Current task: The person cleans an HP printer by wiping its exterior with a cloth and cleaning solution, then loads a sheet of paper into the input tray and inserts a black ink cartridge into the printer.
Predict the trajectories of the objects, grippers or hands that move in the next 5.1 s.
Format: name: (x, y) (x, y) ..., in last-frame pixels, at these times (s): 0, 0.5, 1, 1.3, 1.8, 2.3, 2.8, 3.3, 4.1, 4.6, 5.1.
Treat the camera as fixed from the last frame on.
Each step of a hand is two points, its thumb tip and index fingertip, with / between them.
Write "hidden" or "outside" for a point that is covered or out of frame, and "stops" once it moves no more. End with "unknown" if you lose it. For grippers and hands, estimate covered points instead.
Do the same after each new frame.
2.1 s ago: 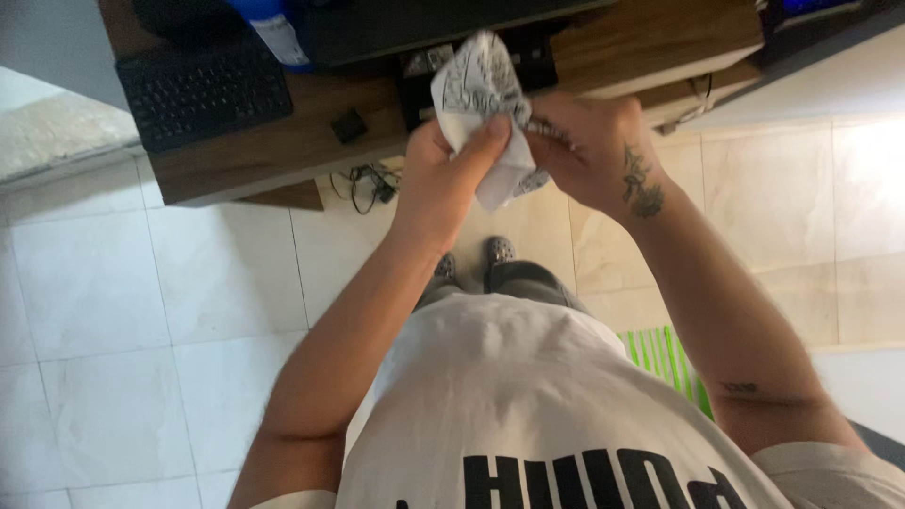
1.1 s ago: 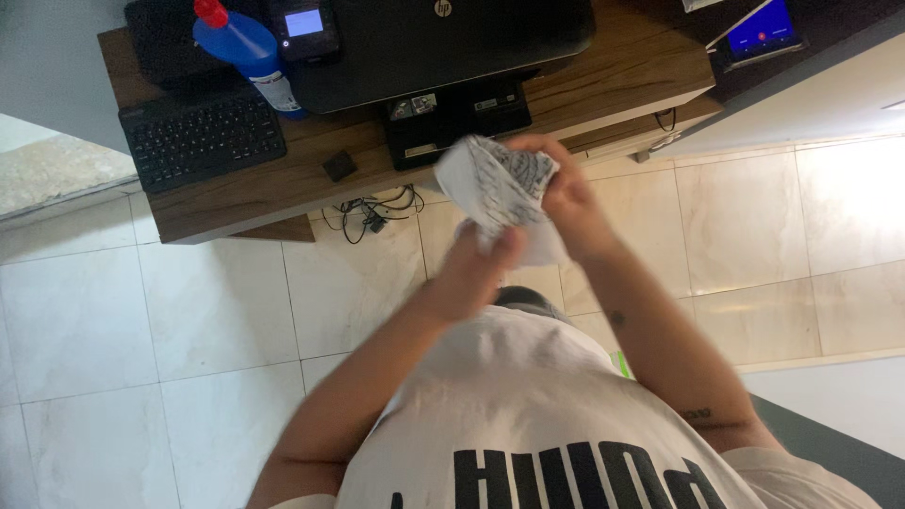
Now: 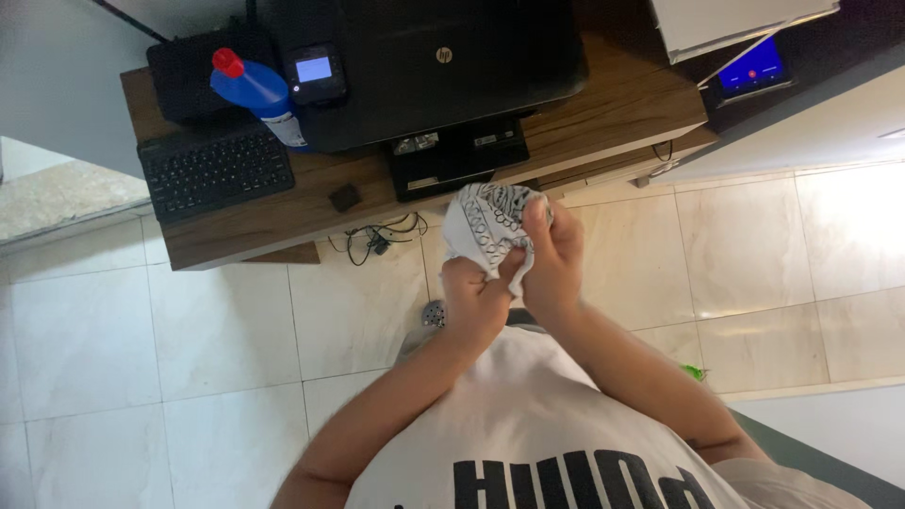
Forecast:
white patterned cloth: (491, 226) (484, 232) (453, 251) (405, 266) (478, 262) (484, 280) (497, 244) (499, 257) (444, 184) (586, 190) (612, 200)
black ink cartridge: (344, 198) (344, 198) (344, 198) (344, 198) (344, 198) (346, 218) (403, 227) (410, 241) (501, 237) (621, 264) (788, 90)
left hand: (518, 264)/(509, 292) (506, 239)/(503, 257) (423, 205)/(458, 203) (361, 240)/(396, 233) (348, 253)/(324, 236) (356, 220)/(334, 207) (407, 248)/(378, 213) (415, 262)/(387, 227) (496, 266)/(500, 227) (624, 285)/(645, 233) (630, 118)/(622, 139)
right hand: (538, 209)/(522, 236) (513, 222)/(511, 228) (568, 213)/(478, 242) (533, 194)/(430, 248) (473, 231)/(485, 258) (522, 267)/(512, 272) (511, 259)/(497, 256) (508, 253)/(501, 255) (564, 175)/(547, 198) (639, 239)/(603, 247) (837, 87)/(798, 71)

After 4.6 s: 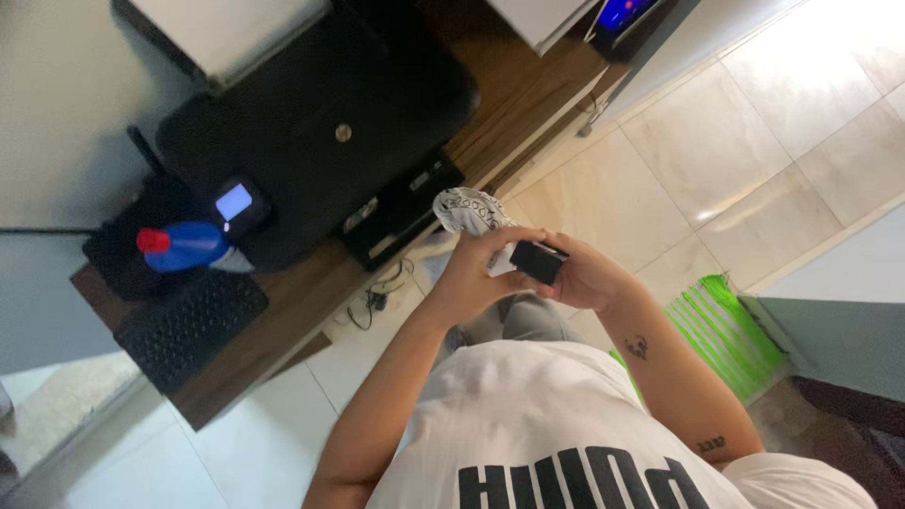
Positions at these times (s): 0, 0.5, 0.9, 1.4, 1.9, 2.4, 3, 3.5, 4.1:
white patterned cloth: (471, 216) (532, 172) (503, 130) (495, 91) (498, 83) (498, 84) (311, 220) (58, 341) (214, 289)
black ink cartridge: (537, 262) (629, 28) (559, 3) outside outside outside (421, 136) (353, 166) (374, 141)
left hand: (540, 290)/(539, 234) (495, 115)/(503, 130) (487, 67)/(488, 83) (502, 57)/(504, 70) (505, 54)/(501, 76) (497, 59)/(498, 76) (345, 201)/(344, 183) (71, 408)/(97, 391) (300, 284)/(277, 289)
right hand: (548, 228)/(520, 246) (658, 26)/(620, 20) outside (509, 17)/outside outside outside (455, 113)/(423, 125) (384, 138)/(361, 153) (414, 128)/(388, 127)

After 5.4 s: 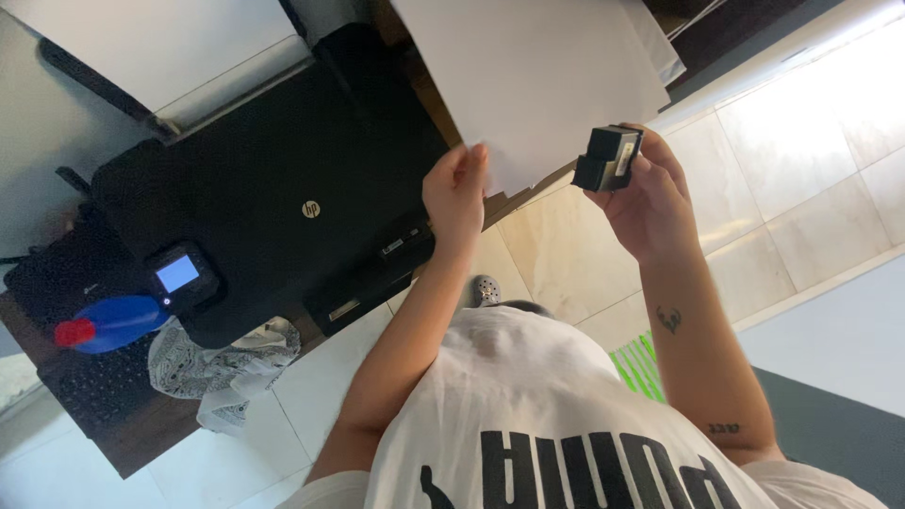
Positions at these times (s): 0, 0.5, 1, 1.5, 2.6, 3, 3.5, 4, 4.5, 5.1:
black ink cartridge: (608, 158) (607, 129) (600, 132) (605, 147) (631, 135) (643, 142) (626, 152) (638, 106) (614, 103) (596, 91)
white sheet of paper: (534, 78) (537, 82) (544, 77) (559, 85) (570, 91) (567, 89) (553, 93) (546, 81) (537, 80) (521, 73)
left hand: (483, 146)/(490, 163) (497, 143)/(484, 146) (532, 178)/(507, 131) (538, 174)/(546, 146) (532, 166)/(529, 137) (517, 165)/(522, 137) (507, 183)/(479, 168) (474, 83)/(425, 45) (467, 68)/(419, 43) (441, 57)/(391, 28)
right hand: (644, 157)/(623, 133) (638, 130)/(622, 103) (636, 133)/(614, 106) (627, 155)/(640, 120) (658, 139)/(645, 116) (664, 140)/(633, 129) (651, 154)/(633, 125) (662, 114)/(665, 78) (638, 112)/(647, 54) (617, 85)/(621, 57)

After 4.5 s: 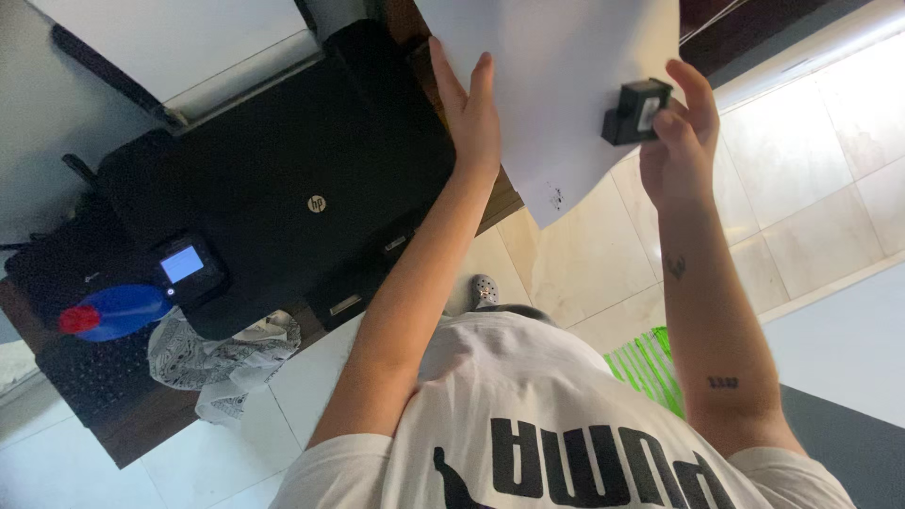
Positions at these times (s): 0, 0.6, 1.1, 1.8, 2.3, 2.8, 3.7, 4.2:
white patterned cloth: (223, 361) (223, 361) (223, 361) (223, 361) (223, 361) (223, 361) (223, 361) (206, 326)
black ink cartridge: (636, 112) (617, 98) (643, 40) (727, 45) (417, 253) (245, 416) (203, 318) hidden
white sheet of paper: (554, 82) (538, 73) (533, 67) (544, 44) (544, 44) (544, 44) hidden hidden
left hand: (488, 67)/(439, 37) (459, 53)/(410, 20) (473, 51)/(418, 18) (466, 68)/(417, 46) (407, 314)/(372, 265) (262, 442)/(225, 434) (217, 301)/(187, 312) (223, 350)/(195, 353)
right hand: (661, 122)/(673, 64) (640, 93)/(645, 65) (682, 34)/(670, 18) (747, 57)/(738, 40) (441, 267)/(419, 209) (270, 413)/(233, 380) (290, 334)/(284, 311) (340, 334)/(332, 315)

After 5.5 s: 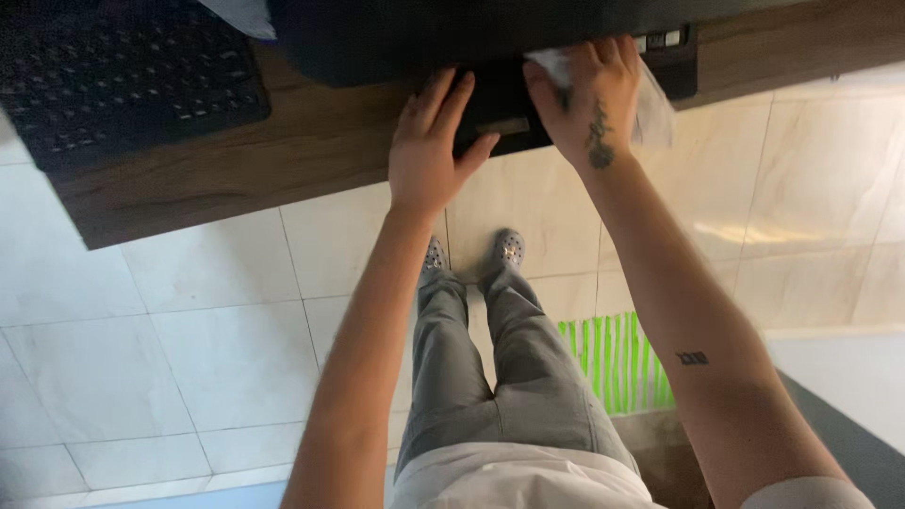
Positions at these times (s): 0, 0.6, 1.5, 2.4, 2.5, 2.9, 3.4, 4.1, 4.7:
white patterned cloth: (629, 88) (684, 69) (471, 270) (597, 330) (532, 325) (410, 335) (356, 311) (259, 329) (204, 364)
blue bottle with red cap: (243, 14) (243, 14) (243, 14) (243, 14) (243, 14) (243, 14) (243, 14) outside (412, 284)
left hand: (493, 135)/(466, 76) (496, 127)/(469, 69) (373, 253)/(390, 281) (473, 435)/(482, 384) (452, 400)/(460, 383) (345, 353)/(369, 344) (277, 357)/(300, 307) (186, 387)/(118, 330) (335, 440)/(271, 347)
right hand: (533, 67)/(556, 49) (688, 54)/(706, 23) (539, 267)/(534, 254) (603, 344)/(614, 289) (602, 312)/(629, 223) (439, 375)/(426, 351) (309, 313)/(315, 309) (111, 82)/outside outside/(240, 437)

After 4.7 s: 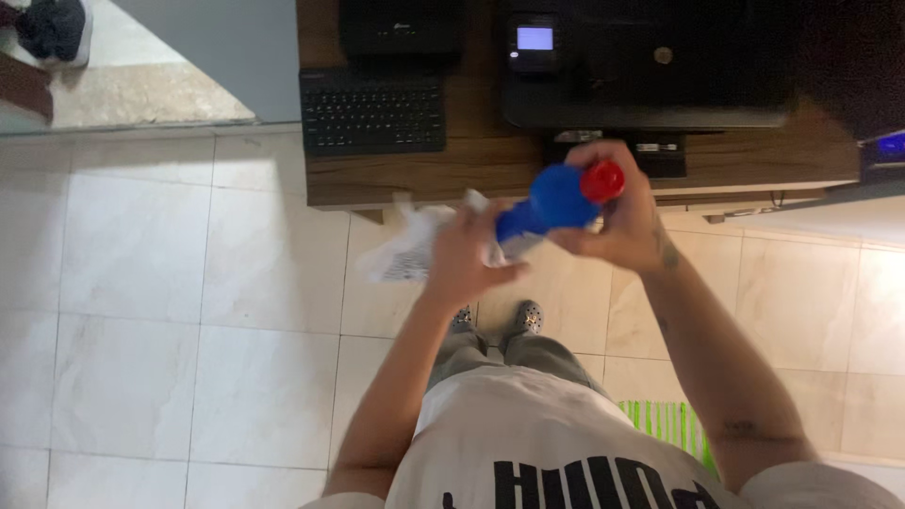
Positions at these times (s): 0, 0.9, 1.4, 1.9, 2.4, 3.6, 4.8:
white patterned cloth: (417, 243) (601, 273) (628, 255) (634, 253) (624, 248) (607, 241) (603, 256)
blue bottle with red cap: (559, 201) (726, 208) (786, 188) (806, 189) (794, 178) (701, 203) (813, 133)
left hand: (519, 262)/(500, 206) (571, 235)/(567, 201) (605, 229)/(608, 196) (615, 227)/(616, 197) (598, 215)/(610, 196) (596, 221)/(591, 198) (601, 237)/(592, 217)
right hand: (557, 233)/(575, 161) (754, 231)/(774, 196) (881, 198)/(871, 179) (904, 196)/(892, 152) (883, 176)/(883, 152) (721, 226)/(738, 187) (616, 259)/(598, 237)

